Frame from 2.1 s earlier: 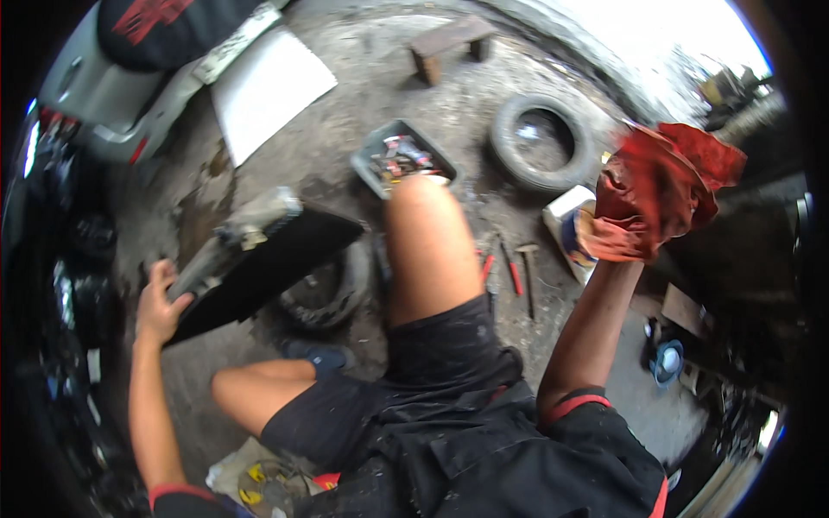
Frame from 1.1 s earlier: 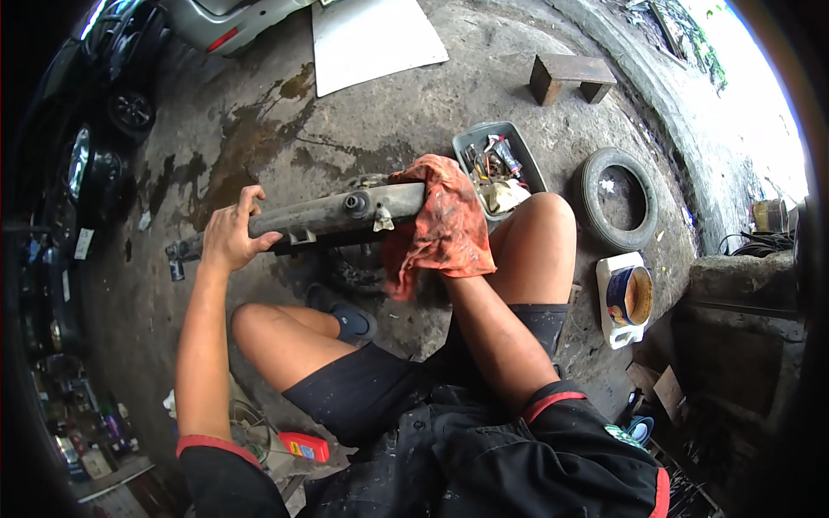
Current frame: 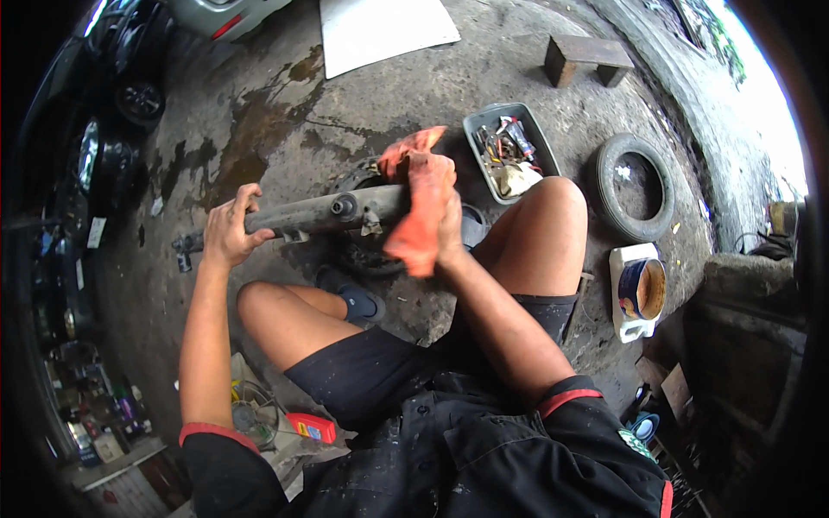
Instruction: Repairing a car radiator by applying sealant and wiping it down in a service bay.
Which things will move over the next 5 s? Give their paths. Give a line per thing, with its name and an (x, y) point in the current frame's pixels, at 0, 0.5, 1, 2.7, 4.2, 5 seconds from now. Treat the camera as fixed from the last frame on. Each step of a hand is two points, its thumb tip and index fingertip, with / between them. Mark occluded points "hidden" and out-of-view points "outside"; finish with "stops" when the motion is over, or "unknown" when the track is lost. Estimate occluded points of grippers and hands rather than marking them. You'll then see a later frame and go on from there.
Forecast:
black car radiator: (317, 220) (317, 244) (304, 239) (303, 228) (283, 223) (274, 238)
orange-red rag: (417, 201) (471, 231) (398, 299) (411, 306) (355, 290) (266, 189)
left hand: (277, 225)/(257, 186) (254, 204)/(242, 181) (272, 178)/(227, 153) (227, 197)/(243, 196) (200, 177)/(221, 176) (204, 188)/(201, 191)
right hand: (411, 183)/(406, 166) (498, 203)/(463, 195) (450, 310)/(421, 316) (432, 337)/(428, 346) (333, 307)/(334, 283) (257, 217)/(254, 205)

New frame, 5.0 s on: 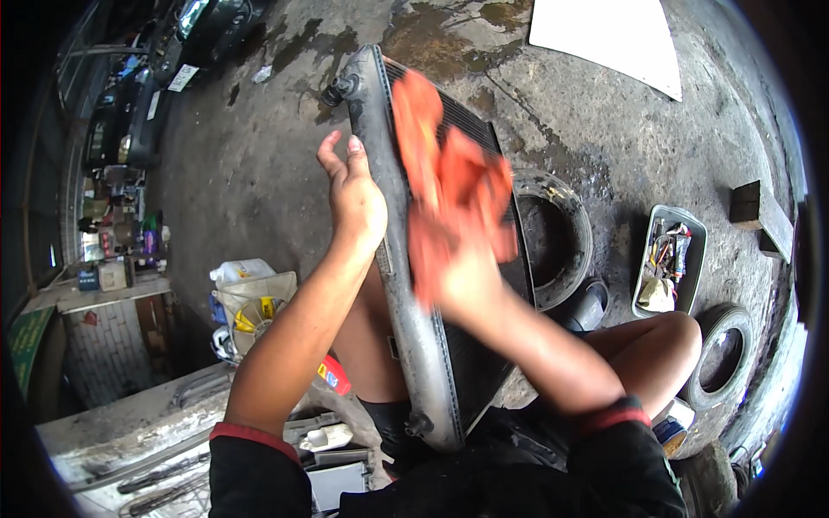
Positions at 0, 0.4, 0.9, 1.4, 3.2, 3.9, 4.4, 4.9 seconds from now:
black car radiator: (434, 259) (486, 260) (448, 210) (436, 267) (541, 277) (508, 261) (501, 321) (505, 325)
orange-red rag: (453, 188) (474, 23) (496, 310) (463, 166) (698, 373) (597, 307) (603, 308) (571, 420)
left hand: (360, 136)/(349, 128) (412, 129)/(399, 122) (379, 118)/(377, 123) (370, 116)/(392, 117) outside/(500, 49) (542, 224)/(508, 183) (517, 283)/(500, 238) (493, 297)/(494, 266)
right hand: (422, 217)/(427, 201) (419, 49)/(424, 44) (458, 316)/(449, 297) (432, 204)/(440, 163) (698, 342)/(729, 325) (611, 283)/(595, 266) (596, 295)/(595, 277) (530, 397)/(563, 361)

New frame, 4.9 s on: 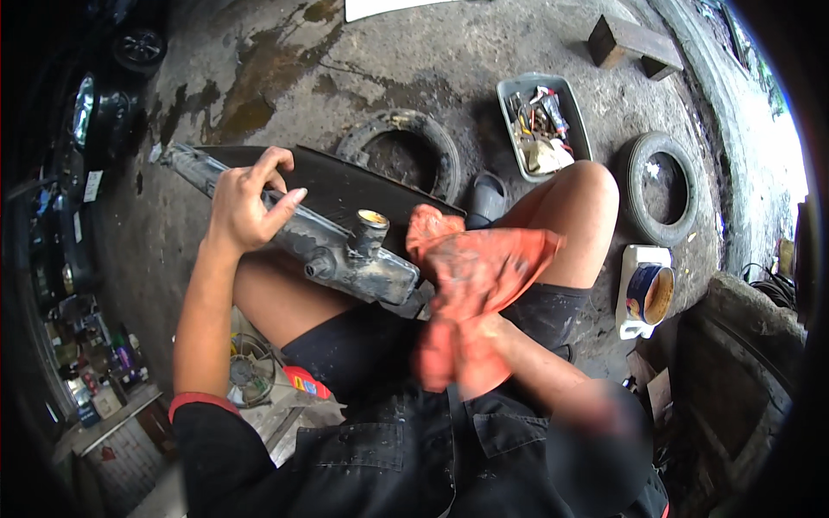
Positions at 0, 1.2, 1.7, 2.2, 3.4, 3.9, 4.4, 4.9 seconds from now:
black car radiator: (330, 214) (306, 203) (307, 210) (309, 217) (304, 256) (284, 224) (293, 243) (286, 259)
orange-red rag: (473, 282) (378, 247) (457, 190) (402, 283) (427, 246) (339, 255) (406, 243) (275, 205)
left hand: (303, 194)/(292, 172) (234, 182)/(212, 152) unknown
right hand: (413, 278)/(420, 228) (317, 254)/(316, 242) (494, 175)/(429, 191) (433, 269)/(390, 275) (402, 215)/(377, 212) (317, 291)/(330, 289) (414, 286)/(377, 276) (256, 189)/(255, 202)

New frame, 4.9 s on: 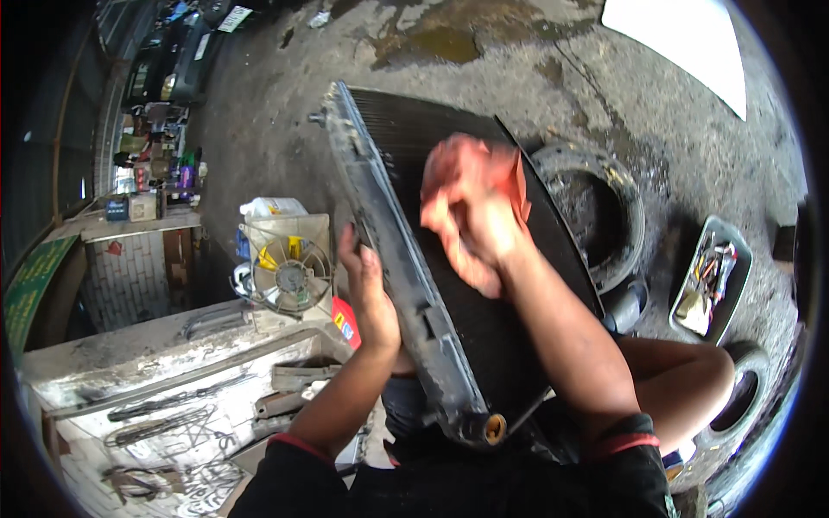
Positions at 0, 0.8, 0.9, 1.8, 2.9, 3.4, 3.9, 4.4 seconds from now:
black car radiator: (447, 265) (465, 242) (471, 250) (468, 200) (482, 208) (482, 223) (459, 229) (453, 228)
orange-red rag: (473, 194) (399, 115) (408, 123) (488, 46) (483, 84) (450, 85) (485, 95) (416, 62)
left hand: (356, 257)/(351, 226) (341, 182)/(358, 181) (353, 183)/(365, 183) (369, 78)/(402, 107) (372, 53)/(377, 92) (359, 60)/(375, 100) (328, 103)/(320, 129) (342, 96)/(323, 131)
right hand: (461, 157)/(450, 172) (366, 111)/(375, 122) (375, 130)/(382, 141) (479, 38)/(475, 39) (455, 54)/(452, 61) (406, 92)/(411, 107) (466, 100)/(477, 91) (362, 50)/(372, 61)

